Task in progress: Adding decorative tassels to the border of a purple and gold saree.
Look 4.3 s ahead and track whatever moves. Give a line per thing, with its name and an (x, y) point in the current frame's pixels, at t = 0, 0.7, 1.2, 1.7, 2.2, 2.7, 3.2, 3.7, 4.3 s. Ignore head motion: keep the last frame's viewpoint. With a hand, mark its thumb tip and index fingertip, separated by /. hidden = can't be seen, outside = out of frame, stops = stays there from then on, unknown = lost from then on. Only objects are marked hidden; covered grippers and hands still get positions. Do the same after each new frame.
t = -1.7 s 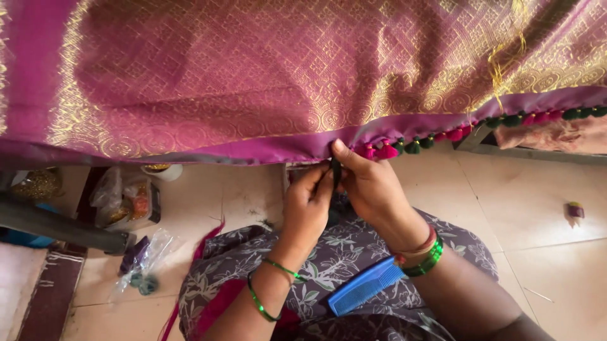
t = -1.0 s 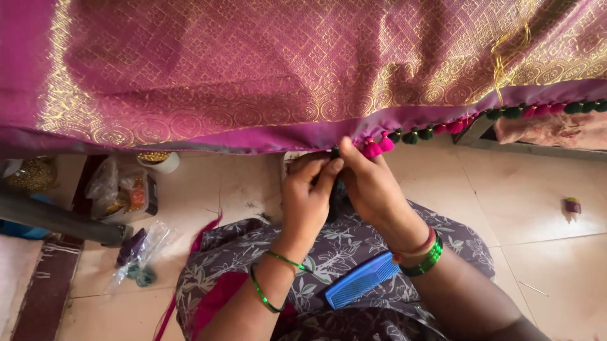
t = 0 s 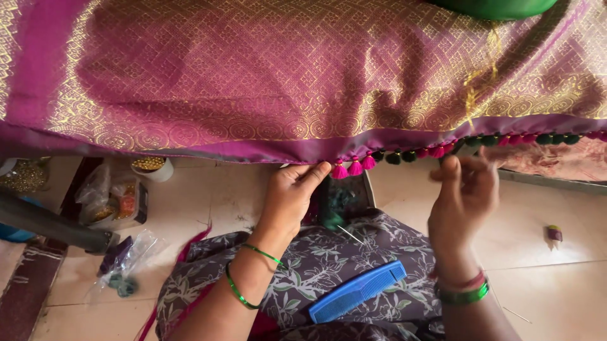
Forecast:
purple and gold saree: (294, 81) (294, 81) (294, 81) (294, 81) (294, 81) (294, 81) (261, 79) (274, 81) (283, 74)
dark green thread bundle: (329, 207) (331, 211) (320, 180) (319, 208) (317, 206) (313, 211) (310, 216) (306, 220) hidden
thin gold thread: hidden (336, 182) hidden hidden hidden hidden hidden (313, 197) (300, 156)
left hand: (326, 168)/(331, 166) (332, 167)/(338, 168) (313, 159)/(316, 162) (321, 170)/(330, 167) (327, 164)/(332, 170) (326, 172)/(330, 173) (314, 168)/(311, 157) (316, 173)/(320, 169) (309, 169)/(309, 161)
right hand: (442, 162)/(446, 163) (343, 193)/(341, 187) (526, 156)/(523, 163) (323, 212)/(310, 172) (339, 203)/(337, 188) (322, 167)/(311, 159) (307, 148)/(309, 141) (353, 176)/(342, 167) (317, 151)/(304, 140)

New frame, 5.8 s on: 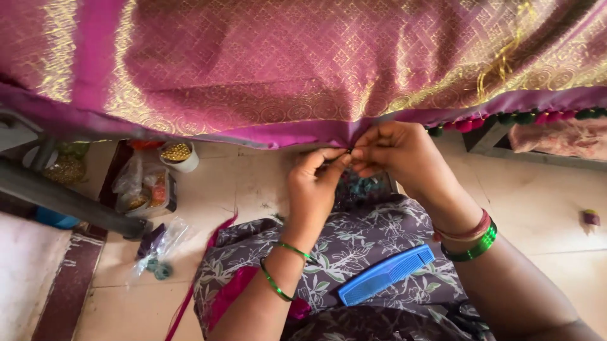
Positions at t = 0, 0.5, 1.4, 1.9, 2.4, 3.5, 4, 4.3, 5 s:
dark green thread bundle: (340, 185) (335, 187) (347, 187) (341, 187) hidden hidden hidden hidden (348, 168)
thin gold thread: (349, 152) (345, 151) (363, 151) hidden hidden hidden (357, 153) (356, 152) (353, 148)
left hand: (346, 157)/(344, 152) (336, 143)/(334, 156) (360, 161)/(357, 156) (350, 159)/(350, 156) (356, 163)/(354, 157) (353, 159)/(352, 160) (369, 180)/(362, 173) (349, 157)/(360, 141) (341, 140)/(339, 141)
right hand: (360, 149)/(358, 148) (357, 147)/(354, 149) (374, 160)/(373, 152) (361, 164)/(364, 145) (374, 162)/(368, 152) (365, 160)/(361, 144) (370, 161)/(368, 158) (372, 161)/(367, 155) (383, 159)/(364, 152)

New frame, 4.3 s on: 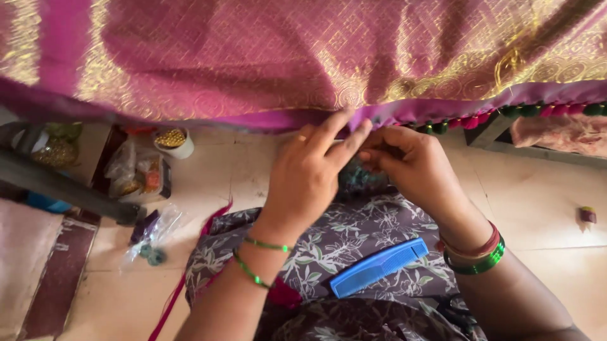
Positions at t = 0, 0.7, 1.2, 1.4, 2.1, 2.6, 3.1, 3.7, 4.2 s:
dark green thread bundle: hidden (343, 160) hidden hidden hidden (344, 174) (342, 178) (341, 142) hidden
black-handled scissors: hidden hidden hidden hidden hidden hidden hidden (462, 311) (465, 292)
left hand: (344, 149)/(355, 133) (336, 132)/(334, 133) (355, 147)/(351, 142) (346, 141)/(343, 140) (350, 145)/(344, 146) (330, 133)/(328, 135) (342, 161)/(340, 160) (333, 149)/(332, 151) (333, 150)/(330, 153)
right hand: (368, 154)/(363, 148) (380, 152)/(360, 145) (369, 140)/(367, 134) (358, 139)/(356, 112) (361, 152)/(358, 137) (370, 137)/(378, 134) (362, 192)/(355, 187) (470, 330)/(455, 309) (510, 310)/(491, 288)

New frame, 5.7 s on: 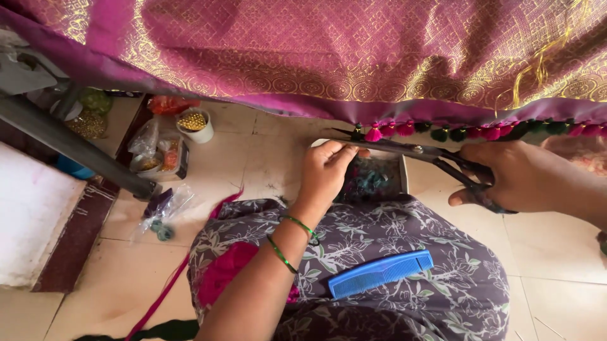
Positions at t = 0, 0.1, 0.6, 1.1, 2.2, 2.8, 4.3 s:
purple and gold saree: (321, 59) (321, 59) (321, 59) (321, 59) (314, 55) (243, 71) (298, 70)
dark green thread bundle: (355, 147) (355, 147) (333, 159) (339, 186) (487, 251) (487, 251) hidden
black-handled scissors: (427, 153) (425, 152) (467, 210) (438, 297) (438, 297) hidden hidden
maroon and yellow glue tube: outside outside outside outside outside hidden (429, 151)
left hand: (355, 146)/(363, 150) (356, 146)/(364, 151) (339, 152)/(345, 155) (375, 165)/(385, 169) (329, 110)/(315, 138) (213, 113)/(214, 99) (368, 140)/(379, 145)
right hand: (453, 204)/(467, 166) (447, 204)/(461, 164) (475, 252)/(474, 225) (389, 241)/(387, 202) (500, 293)/(500, 295) (510, 273)/(524, 264) (412, 155)/(434, 145)

